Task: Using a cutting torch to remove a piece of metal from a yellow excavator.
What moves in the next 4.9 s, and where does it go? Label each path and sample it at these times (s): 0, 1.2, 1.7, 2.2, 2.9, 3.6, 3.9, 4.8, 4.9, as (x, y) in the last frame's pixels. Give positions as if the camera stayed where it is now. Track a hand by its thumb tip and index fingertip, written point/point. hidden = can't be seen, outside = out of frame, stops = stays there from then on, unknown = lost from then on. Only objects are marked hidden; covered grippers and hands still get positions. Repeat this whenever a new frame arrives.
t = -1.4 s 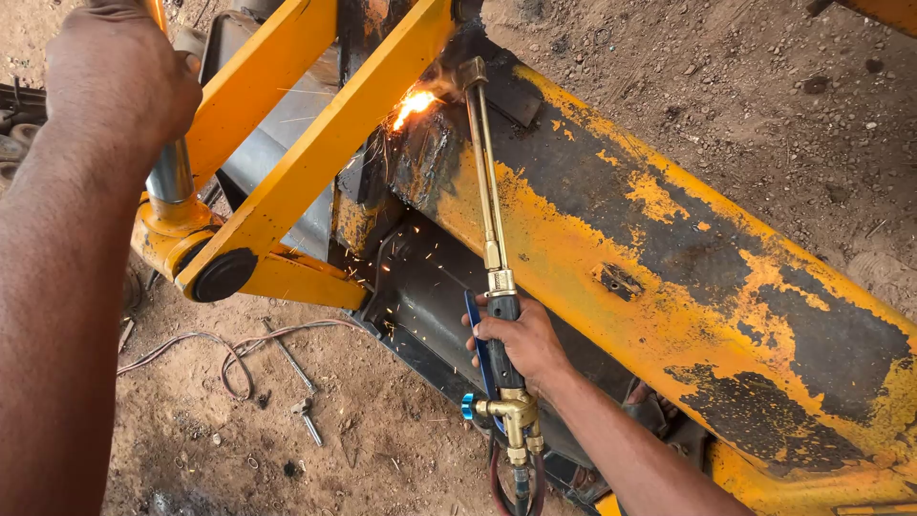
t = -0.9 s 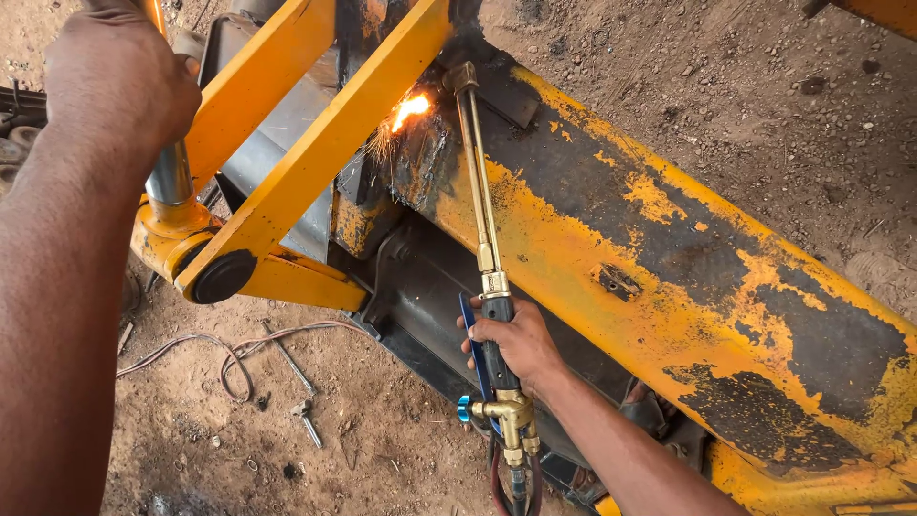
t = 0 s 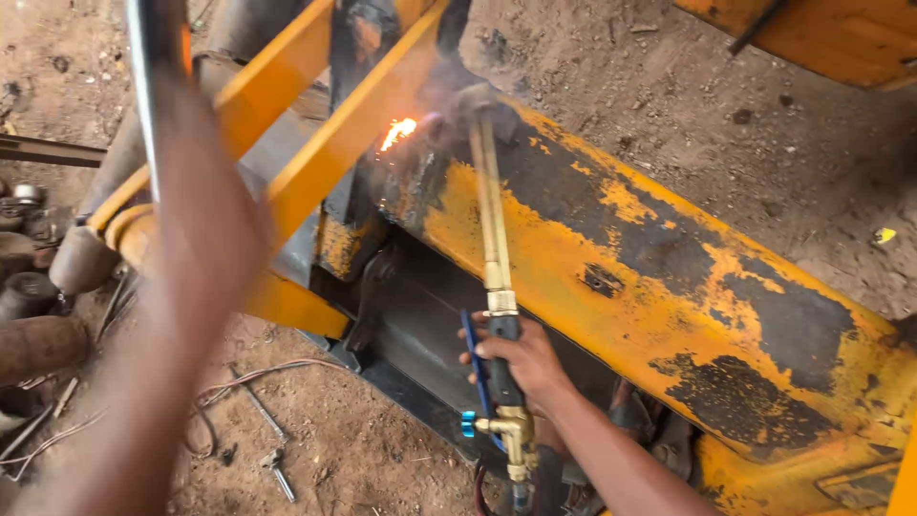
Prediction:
brass cutting torch: (502, 301) (547, 303) (467, 396) (481, 314) (471, 299) (641, 316) (724, 222) (596, 255) (596, 248)
red and blue gas hoses: (494, 505) (453, 499) outside (464, 450) (470, 432) (473, 473) (541, 441) (731, 437) (733, 438)
right hand: (481, 349)/(475, 318) (520, 334)/(514, 313) (454, 393)/(451, 368) (463, 364)/(464, 341) (458, 371)/(457, 350) (574, 342)/(582, 308) (688, 267)/(721, 249) (640, 286)/(622, 243) (638, 282)/(619, 243)

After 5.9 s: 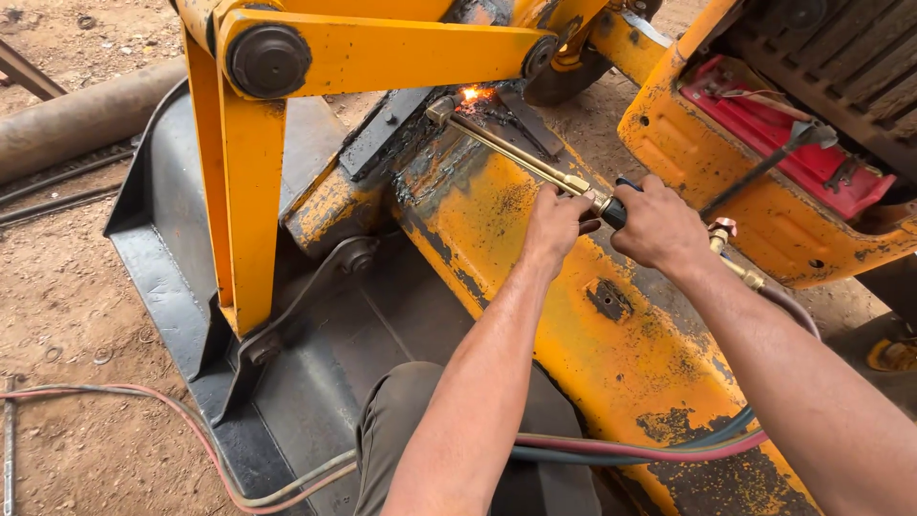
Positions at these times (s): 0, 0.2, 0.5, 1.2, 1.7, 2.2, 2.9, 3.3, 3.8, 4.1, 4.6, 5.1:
right hand: (623, 235)/(619, 198) (624, 236)/(620, 198) (615, 239)/(628, 176) (616, 240)/(628, 177) (615, 243)/(627, 177) (613, 243)/(627, 179) stops

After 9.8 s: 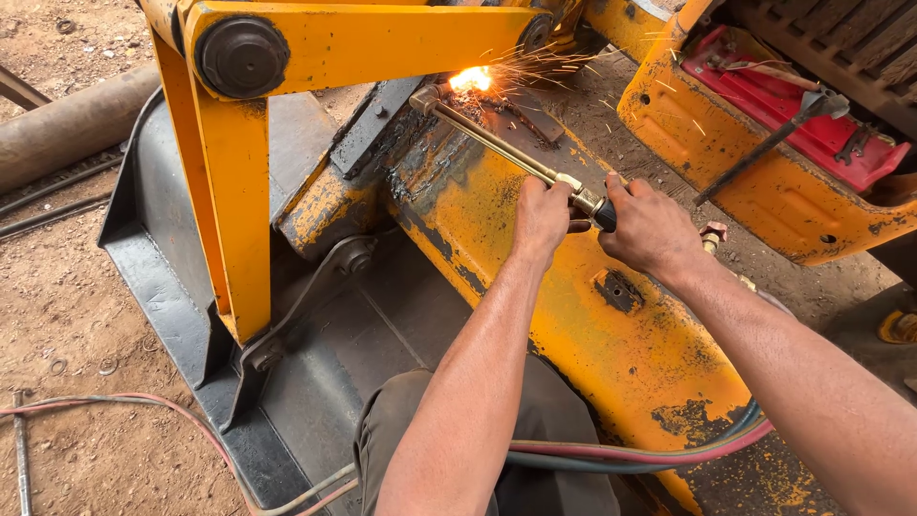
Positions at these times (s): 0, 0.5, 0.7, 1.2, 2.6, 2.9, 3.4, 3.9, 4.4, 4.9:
left hand: (567, 183)/(566, 186) (568, 184)/(577, 186) (570, 184)/(579, 185) (570, 184)/(578, 189) (573, 183)/(582, 187) (573, 184)/(584, 187) (575, 186)/(582, 189) (575, 187)/(583, 190) (574, 187)/(581, 193) (580, 188)/(589, 192)

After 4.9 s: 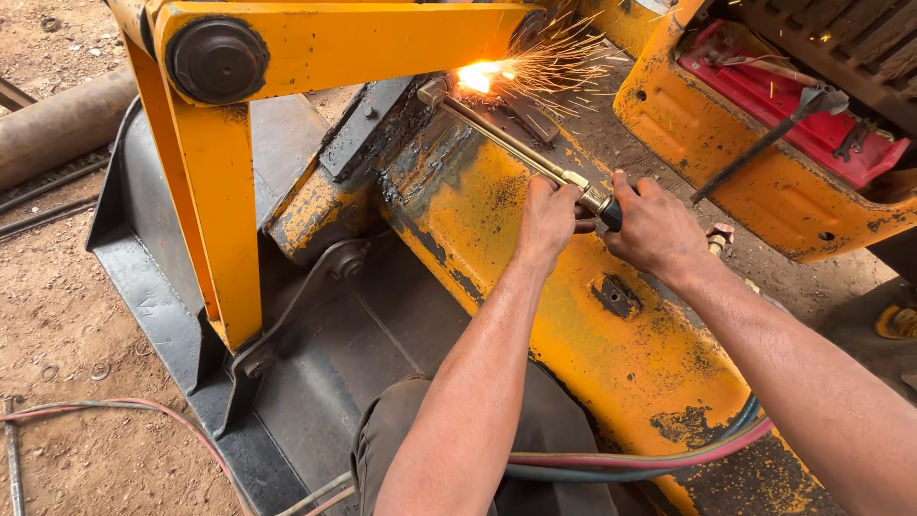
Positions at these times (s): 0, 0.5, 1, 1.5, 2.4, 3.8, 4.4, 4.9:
left hand: (579, 186)/(588, 190) (578, 188)/(585, 189) (582, 187)/(588, 189) (583, 189)/(583, 191) (588, 189)/(578, 184) (596, 194)/(575, 179) stops

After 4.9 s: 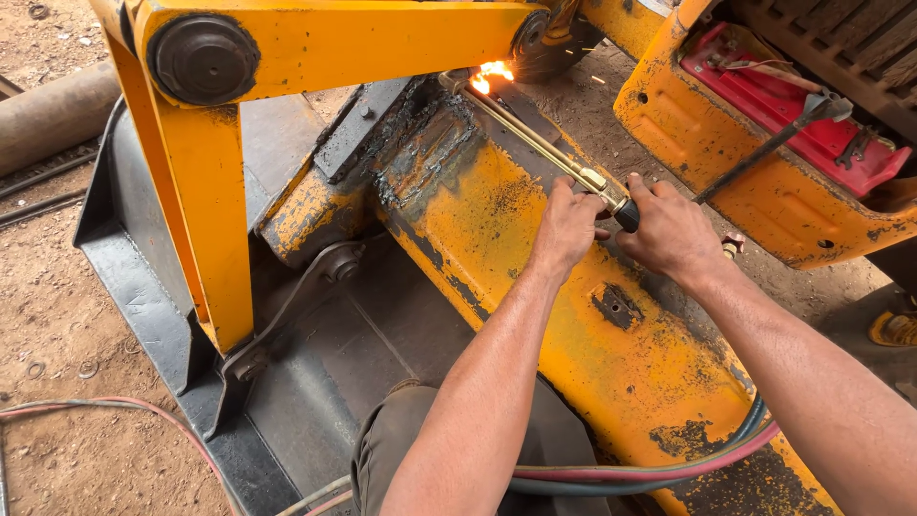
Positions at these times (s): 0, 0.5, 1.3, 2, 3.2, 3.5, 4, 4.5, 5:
brass cutting torch: (610, 196) (612, 197) (613, 193) (612, 195) (613, 195) (614, 195) (611, 192) (608, 193) (633, 216)
red and blue gas hoses: (648, 479) (647, 478) (646, 481) (645, 478) (645, 477) (644, 475) (733, 451) (688, 461) (486, 467)
left hand: (599, 197)/(575, 178) (600, 197)/(577, 179) (609, 200)/(600, 182) (606, 199)/(601, 187) (604, 200)/(600, 187) (606, 200)/(598, 187) (616, 200)/(606, 188) (616, 203)/(603, 196) (625, 223)/(617, 213)
right hand: (619, 238)/(638, 174) (620, 238)/(638, 175) (614, 235)/(637, 171) (617, 234)/(638, 174) (618, 234)/(638, 173) (621, 235)/(640, 174) (619, 236)/(634, 174) (619, 235)/(628, 188) (636, 263)/(652, 243)

